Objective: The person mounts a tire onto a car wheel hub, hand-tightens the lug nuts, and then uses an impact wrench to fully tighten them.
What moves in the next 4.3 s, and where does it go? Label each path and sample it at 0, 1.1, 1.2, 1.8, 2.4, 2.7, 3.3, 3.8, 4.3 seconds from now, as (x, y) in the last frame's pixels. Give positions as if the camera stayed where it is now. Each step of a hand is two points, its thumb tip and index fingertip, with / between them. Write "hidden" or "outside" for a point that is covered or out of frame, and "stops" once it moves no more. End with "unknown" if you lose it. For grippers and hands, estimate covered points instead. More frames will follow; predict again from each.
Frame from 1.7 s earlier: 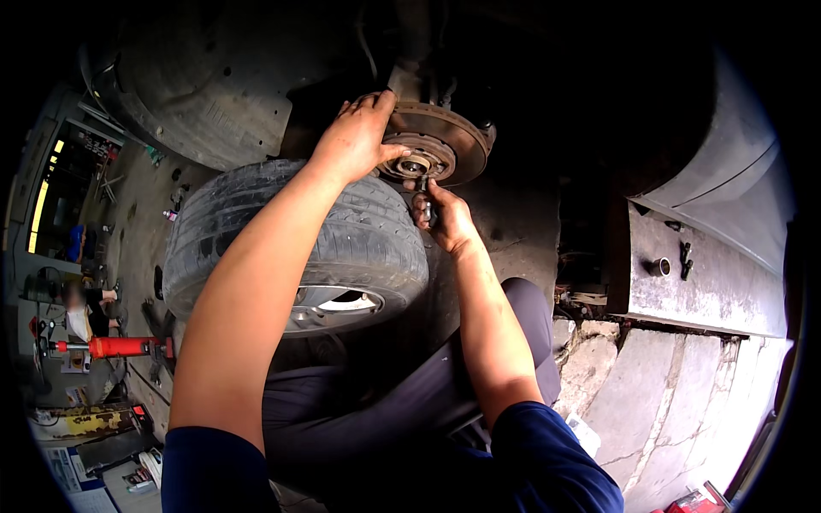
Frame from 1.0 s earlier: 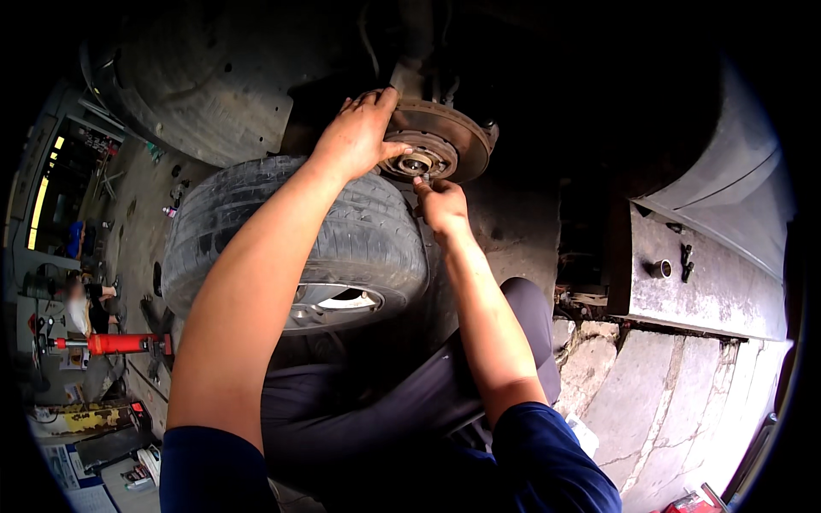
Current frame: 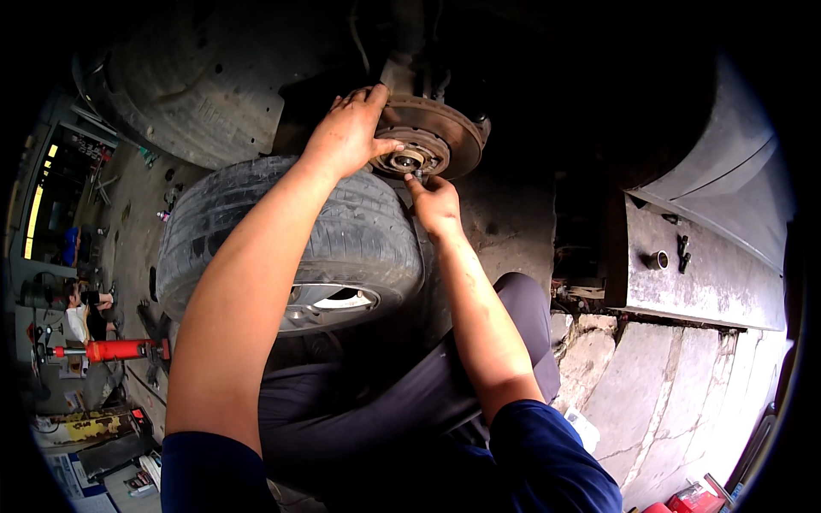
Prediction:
short metal socket tool: (421, 180) (451, 180) (447, 176) (432, 188) (433, 177) (432, 187) (429, 181) (429, 185) (429, 200)
left hand: (396, 140)/(380, 101) (420, 140)/(406, 92) (422, 142)/(405, 91) (411, 147)/(394, 96) stops
right hand: (410, 175)/(414, 182) (431, 169)/(432, 179) (432, 170)/(434, 180) (432, 169)/(416, 177) (426, 171)/(427, 183) (434, 166)/(422, 180) (423, 172)/(426, 187) (427, 169)/(424, 185) (432, 170)/(418, 181)

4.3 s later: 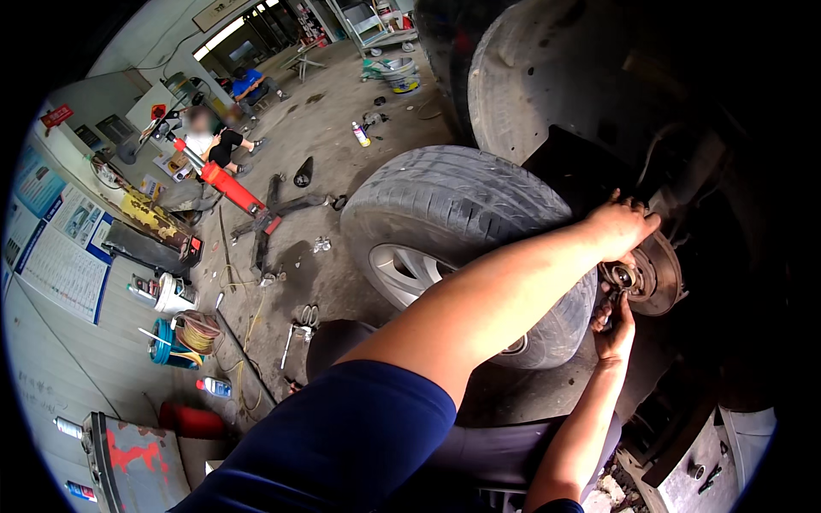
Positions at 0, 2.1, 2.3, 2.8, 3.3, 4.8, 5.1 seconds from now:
car wheel with tire and silver rim: (464, 250) (464, 250) (464, 250) (464, 250) (464, 250) (543, 302) (553, 292)
short metal socket tool: (613, 310) (710, 491) (707, 496) (702, 496) (692, 492) stops
left hand: (637, 264)/(653, 222) (623, 249)/(648, 204) (629, 251)/(654, 208) (630, 254)/(654, 208) (650, 212)/(651, 178) (610, 460)/(639, 457) (534, 393)/(553, 389)
right hand: (630, 291)/(614, 289) (716, 491)/(706, 483) (712, 488)/(710, 489) (704, 489)/(712, 483) (708, 497)/(713, 502) (675, 395)/(692, 363) (693, 394)/(701, 372)

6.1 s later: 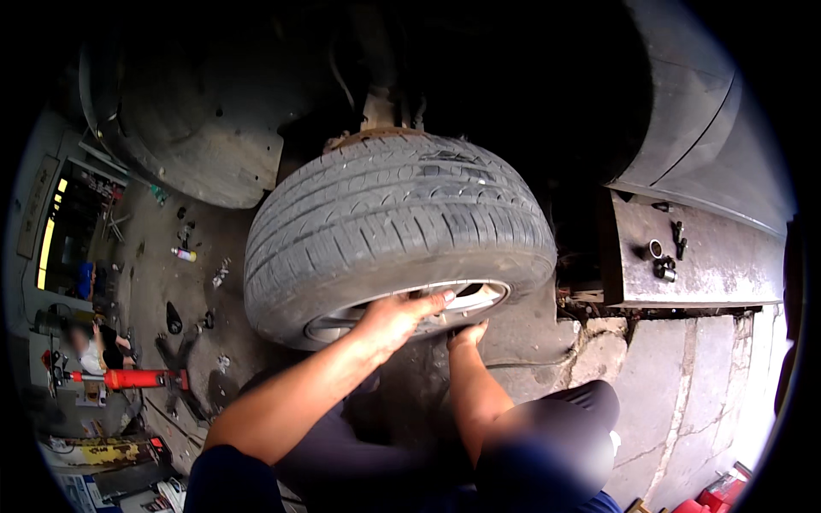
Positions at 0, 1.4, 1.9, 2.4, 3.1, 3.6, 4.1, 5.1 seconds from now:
car wheel with tire and silver rim: (400, 250) (396, 141) (411, 137) (400, 141) (400, 146) (397, 152) (385, 146) (398, 143)
left hand: (451, 295)/(448, 275) (369, 139)/(379, 126) (401, 147)/(412, 138) (410, 156)/(418, 140) (401, 151)/(390, 148) (394, 151)/(375, 142) (389, 200)/(367, 164) (401, 193)/(385, 158)
right hand: (490, 316)/(472, 305) (471, 258)/(458, 236) (463, 245)/(451, 229) (451, 244)/(438, 236) (448, 249)/(435, 242) (422, 231)/(438, 239) (426, 230)/(440, 238) (425, 227)/(427, 236)

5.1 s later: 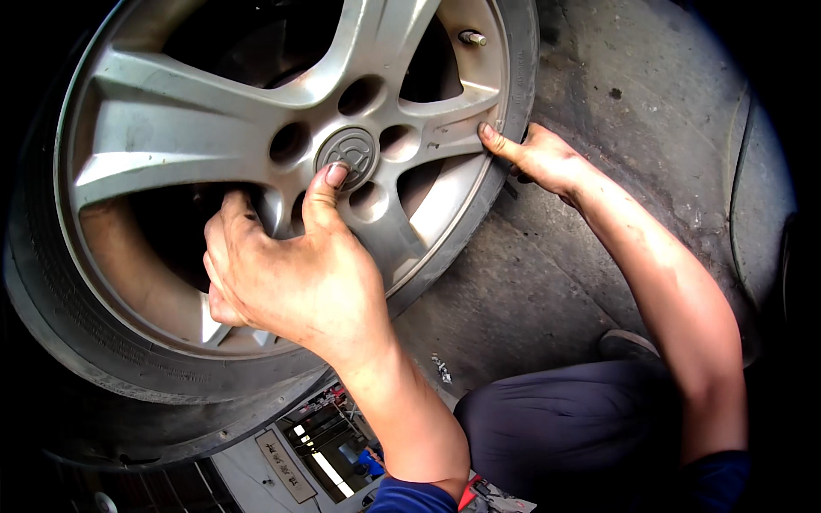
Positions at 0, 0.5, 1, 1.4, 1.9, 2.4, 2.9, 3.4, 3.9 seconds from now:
car wheel with tire and silver rim: (301, 147) (304, 157) (304, 159) (300, 159) (314, 127) (358, 92) (356, 51) (385, 31) (401, 41)
left hand: (338, 170)/(246, 196) (336, 173)/(254, 204) (329, 174)/(254, 211) (331, 177)/(258, 216) (274, 241)/(232, 260) (482, 154)/(491, 172) (501, 127)/(499, 135) (471, 190)/(472, 186) (611, 470)/(613, 469)
right hand: (476, 135)/(505, 138) (478, 129)/(505, 133) (478, 124)/(508, 119) (477, 117)/(513, 110) (483, 117)/(516, 96) (507, 96)/(526, 94) (492, 66)/(508, 100) (493, 61)/(507, 80) (487, 59)/(522, 80)

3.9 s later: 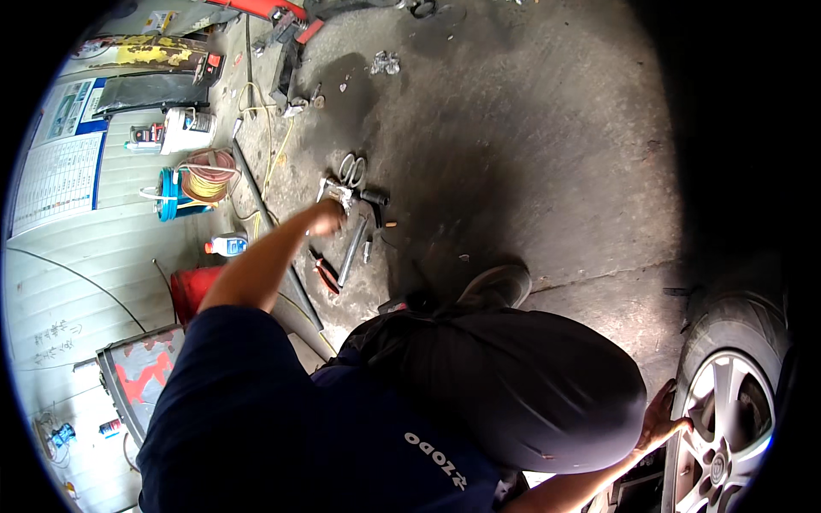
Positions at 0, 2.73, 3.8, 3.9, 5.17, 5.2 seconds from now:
car wheel with tire and silver rim: (729, 417) (747, 403) (744, 415) (743, 420) (760, 372) (758, 378)
left hand: (333, 218)/(334, 220) (702, 429)/(694, 387) (720, 404)/(713, 356) (722, 405)/(712, 354) (701, 400)/(693, 365) (697, 404)/(690, 370)
right hand: (692, 419)/(679, 383) (694, 409)/(684, 394) (347, 389)/(339, 380) (352, 344)/(344, 331) outside outside

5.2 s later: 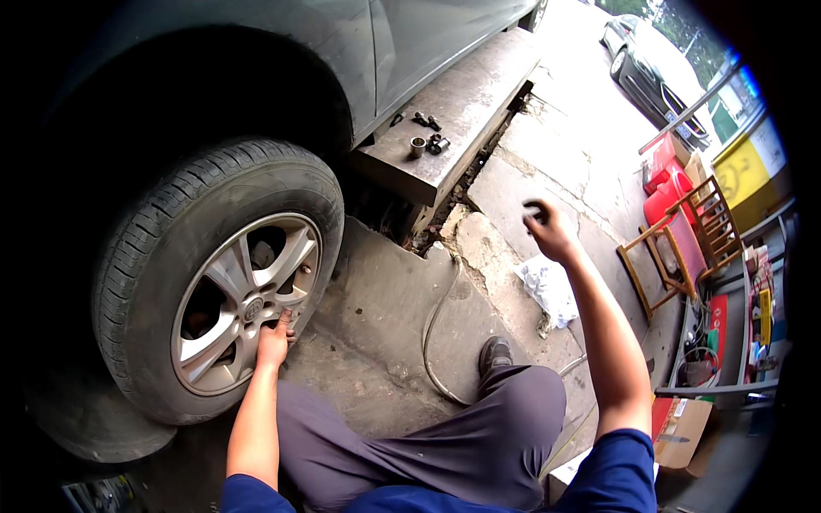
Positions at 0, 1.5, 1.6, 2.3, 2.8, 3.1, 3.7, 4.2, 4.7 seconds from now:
car wheel with tire and silver rim: (226, 285) (205, 301) (208, 299) (204, 299) (216, 301) (212, 299) (206, 303) (210, 307) (214, 312)
long steel lug socket: (534, 210) (302, 322) (304, 324) (303, 329) (307, 314) (281, 298) (268, 296) (272, 297) (276, 302)
metal lug bolt: hidden (291, 329) (292, 330) (291, 332) (290, 314) (273, 290) hidden hidden hidden
left hand: (285, 312)/(287, 328) (287, 322)/(291, 326) (288, 324)/(292, 327) (288, 331)/(290, 330) (276, 312)/(287, 329) (279, 319)/(282, 329) (289, 327)/(287, 329) (288, 331)/(284, 328) (291, 348)/(271, 325)
right hand: (529, 232)/(530, 221) (297, 320)/(298, 324) (299, 321)/(299, 327) (305, 327)/(301, 329) (317, 314)/(301, 308) (285, 307)/(288, 299) (279, 309)/(282, 304) (278, 307)/(284, 307) (272, 307)/(283, 300)

